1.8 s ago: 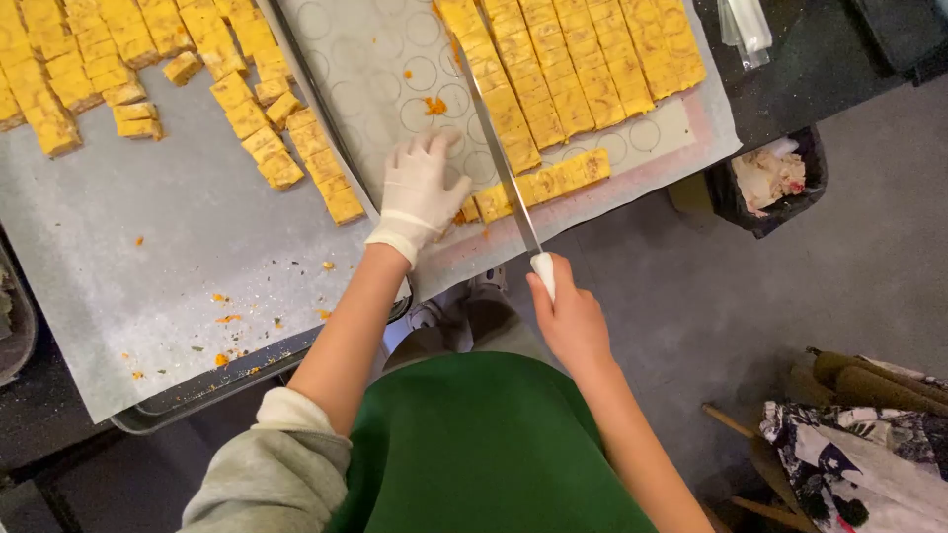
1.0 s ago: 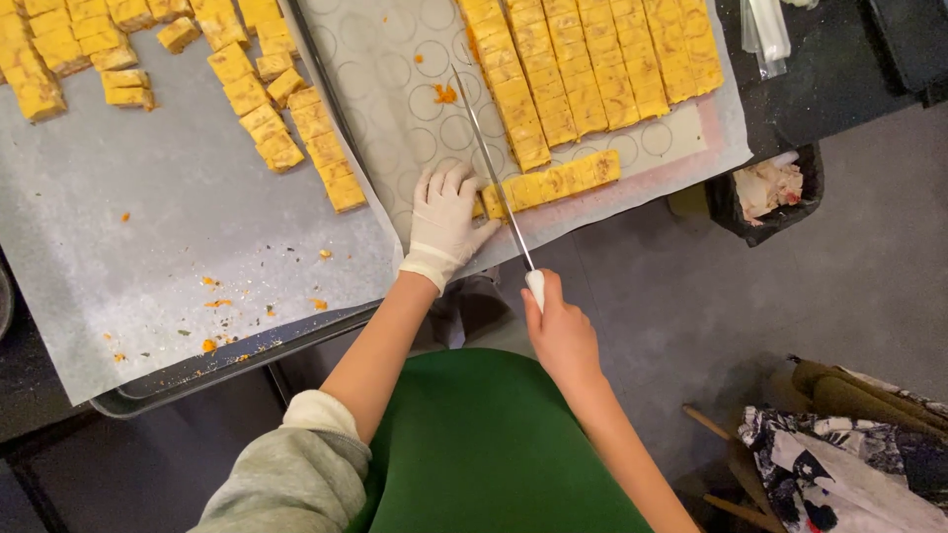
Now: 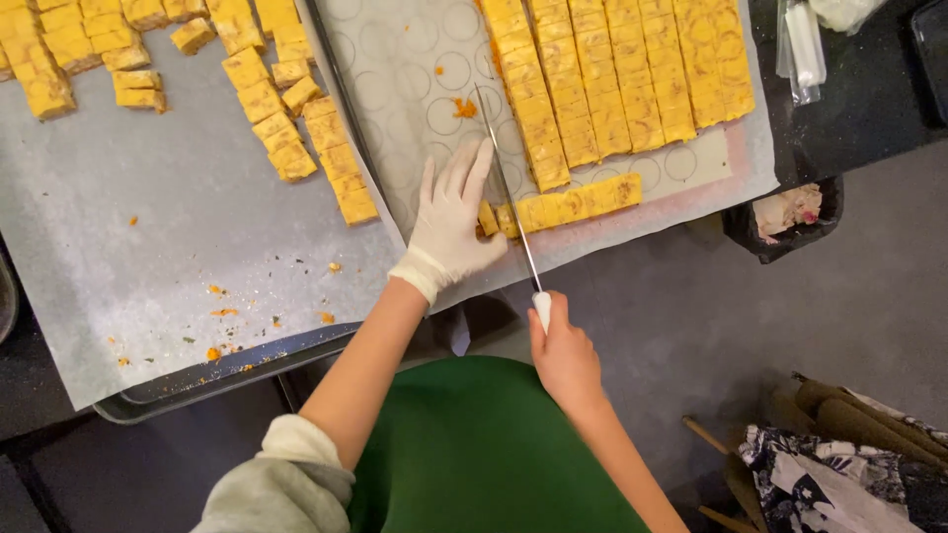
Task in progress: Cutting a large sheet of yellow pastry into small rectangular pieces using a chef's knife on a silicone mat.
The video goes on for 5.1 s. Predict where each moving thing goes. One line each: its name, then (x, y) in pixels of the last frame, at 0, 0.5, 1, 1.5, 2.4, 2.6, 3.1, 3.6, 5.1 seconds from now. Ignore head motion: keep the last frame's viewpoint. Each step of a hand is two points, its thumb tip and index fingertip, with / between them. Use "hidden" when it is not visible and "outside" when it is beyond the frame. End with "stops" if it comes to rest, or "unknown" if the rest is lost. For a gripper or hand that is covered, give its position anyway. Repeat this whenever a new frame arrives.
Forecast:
chef's knife with white handle: (518, 227) (520, 228) (513, 216) (515, 214) (550, 257) (555, 250) (552, 240) (569, 221) (571, 253)
left hand: (497, 244)/(489, 141) (507, 239)/(490, 171) (509, 241)/(493, 171) (507, 234)/(492, 172) (463, 236)/(441, 154) (509, 266)/(469, 184) (516, 253)/(490, 188) (517, 240)/(492, 195) (515, 216)/(425, 199)
right hand: (531, 316)/(547, 303) (532, 320)/(546, 307) (527, 305)/(541, 292) (528, 303)/(541, 292) (575, 358)/(573, 349) (583, 350)/(585, 337) (592, 339)/(593, 327) (613, 316)/(611, 305) (624, 340)/(619, 329)

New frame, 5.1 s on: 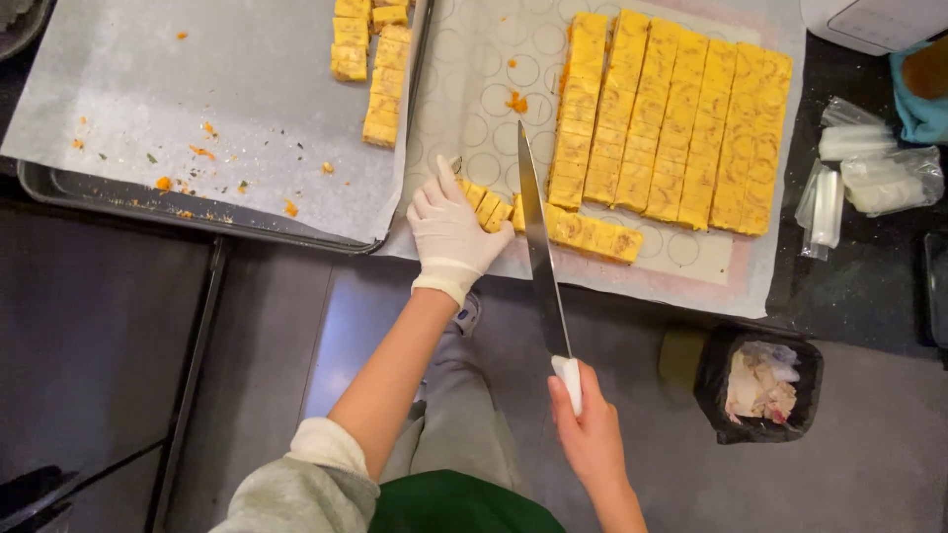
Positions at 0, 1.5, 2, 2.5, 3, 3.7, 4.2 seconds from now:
chef's knife with white handle: (544, 274) hidden (335, 171) (471, 233) (645, 311) (620, 263) (531, 198)
yellow pastry strip: (581, 231) (581, 231) (581, 231) (581, 231) (568, 222) (495, 187) (464, 121)
bunch of cut yellow pastry pieces: (483, 204) (443, 166) (292, 53) outside outside stops
left hand: (509, 222)/(437, 158) (438, 212)/(463, 95) (289, 86)/outside (316, 19)/outside (518, 241)/(540, 165) (457, 189)/(474, 149) (434, 126)/(434, 91)

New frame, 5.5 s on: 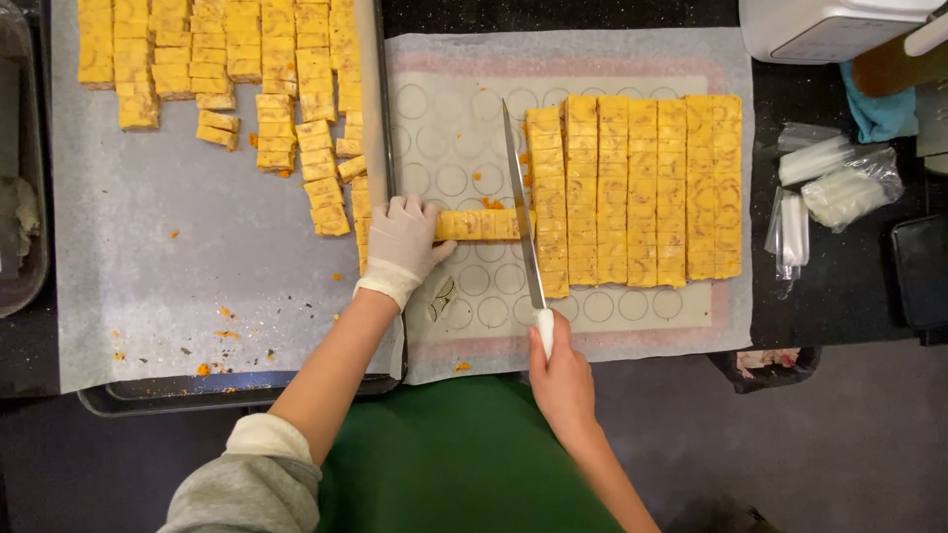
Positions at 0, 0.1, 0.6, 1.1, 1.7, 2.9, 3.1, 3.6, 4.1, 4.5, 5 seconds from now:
chef's knife with white handle: (529, 244) (530, 238) (530, 238) (524, 241) (522, 241) (524, 230) (522, 243) (514, 251) (510, 251) (509, 249) (509, 268)
left hand: (448, 247)/(428, 217) (445, 247)/(430, 212) (495, 258)/(486, 219) (494, 255)/(488, 215) (504, 227)/(544, 180) (497, 265)/(497, 224) (499, 265)/(495, 226) (494, 267)/(489, 228) (477, 267)/(513, 200) (480, 269)/(522, 204) (496, 262)/(502, 199)
right hand: (531, 334)/(545, 318) (528, 324)/(543, 310) (521, 320)/(539, 308) (517, 325)/(534, 311) (518, 323)/(533, 315) (515, 314)/(531, 303) (514, 332)/(529, 320) (507, 334)/(523, 322) (504, 332)/(520, 323) (502, 325)/(516, 319) (501, 346)/(514, 340)

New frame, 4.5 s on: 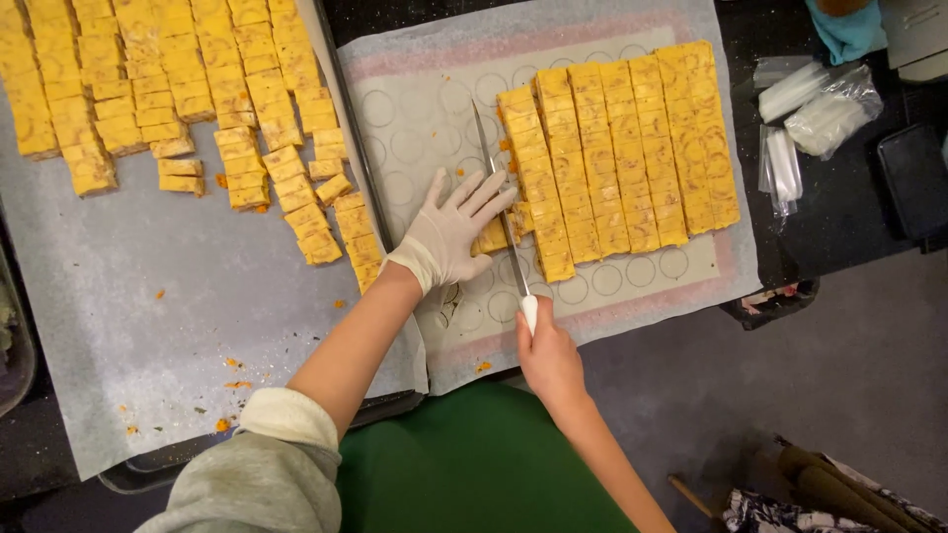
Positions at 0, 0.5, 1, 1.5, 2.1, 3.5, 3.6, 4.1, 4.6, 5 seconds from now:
chef's knife with white handle: (510, 237) (513, 256) (516, 253) (496, 243) (499, 239) (495, 243) (496, 243) (496, 242) (497, 247) (498, 239)
left hand: (483, 263)/(514, 189) (496, 251)/(491, 187) (488, 265)/(477, 205) (482, 262)/(475, 219) (479, 264)/(476, 204) (476, 262)/(476, 220) (476, 262)/(476, 220) (476, 262)/(474, 222) (474, 268)/(505, 190) (475, 267)/(489, 180)
right hand: (518, 315)/(529, 306) (521, 336)/(532, 326) (522, 339)/(533, 325) (503, 328)/(516, 314) (502, 326)/(516, 314) (501, 325)/(515, 312) (502, 325)/(516, 312) (502, 326)/(516, 313) (503, 327)/(517, 316) (503, 318)/(515, 309)

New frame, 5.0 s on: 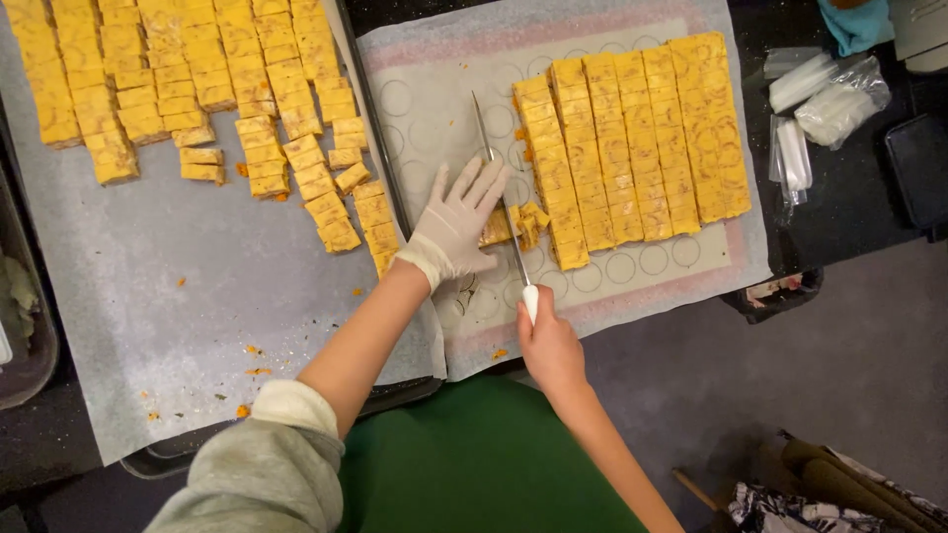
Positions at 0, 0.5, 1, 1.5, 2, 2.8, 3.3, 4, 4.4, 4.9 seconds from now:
chef's knife with white handle: (512, 228) (516, 256) (499, 232) (498, 232) (493, 227) (491, 218) (498, 230) (501, 214) (492, 227) (493, 229)
yellow pastry strip: (474, 232) (467, 235) (459, 238) (459, 238) (459, 238) (458, 234) (457, 226) (461, 228) (454, 233) (451, 230)
left hand: (489, 256)/(503, 170) (491, 251)/(484, 213) (486, 252)/(477, 217) (486, 252)/(478, 213) (470, 263)/(503, 186) (483, 255)/(473, 217) (485, 243)/(474, 207) (482, 248)/(472, 210) (487, 244)/(474, 210) (464, 253)/(459, 211)
right hand: (519, 306)/(530, 297) (525, 337)/(536, 327) (507, 316)/(523, 299) (503, 314)/(518, 298) (501, 307)/(513, 299) (498, 302)/(511, 294) (501, 308)/(513, 298) (512, 293)/(521, 284) (499, 306)/(513, 296) (495, 316)/(510, 303)

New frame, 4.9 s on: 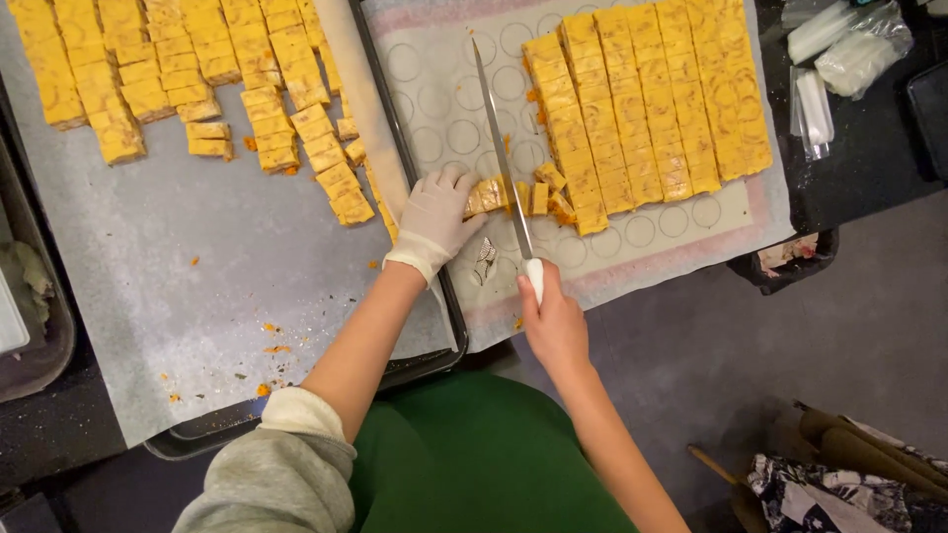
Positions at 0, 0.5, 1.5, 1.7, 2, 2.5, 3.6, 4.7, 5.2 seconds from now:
chef's knife with white handle: (512, 192) (543, 193) (601, 226) (603, 231) (595, 239) (520, 241) (514, 248) (510, 241) (513, 260)
small yellow pastry piece: hidden hidden (522, 195) (503, 169) (484, 97) stops
left hand: (482, 223)/(475, 180) (519, 228)/(508, 200) (522, 221)/(524, 169) (517, 198)/(512, 157) (491, 115)/(494, 81) (486, 222)/(470, 175) (493, 242)/(501, 152) (490, 218)/(476, 144) (489, 214)/(475, 144)
right hand: (519, 280)/(532, 269) (545, 283)/(540, 281) (596, 323)/(586, 314) (600, 326)/(589, 316) (591, 328)/(582, 331) (540, 325)/(545, 310) (529, 332)/(538, 324) (521, 323)/(533, 314) (527, 339)/(538, 332)

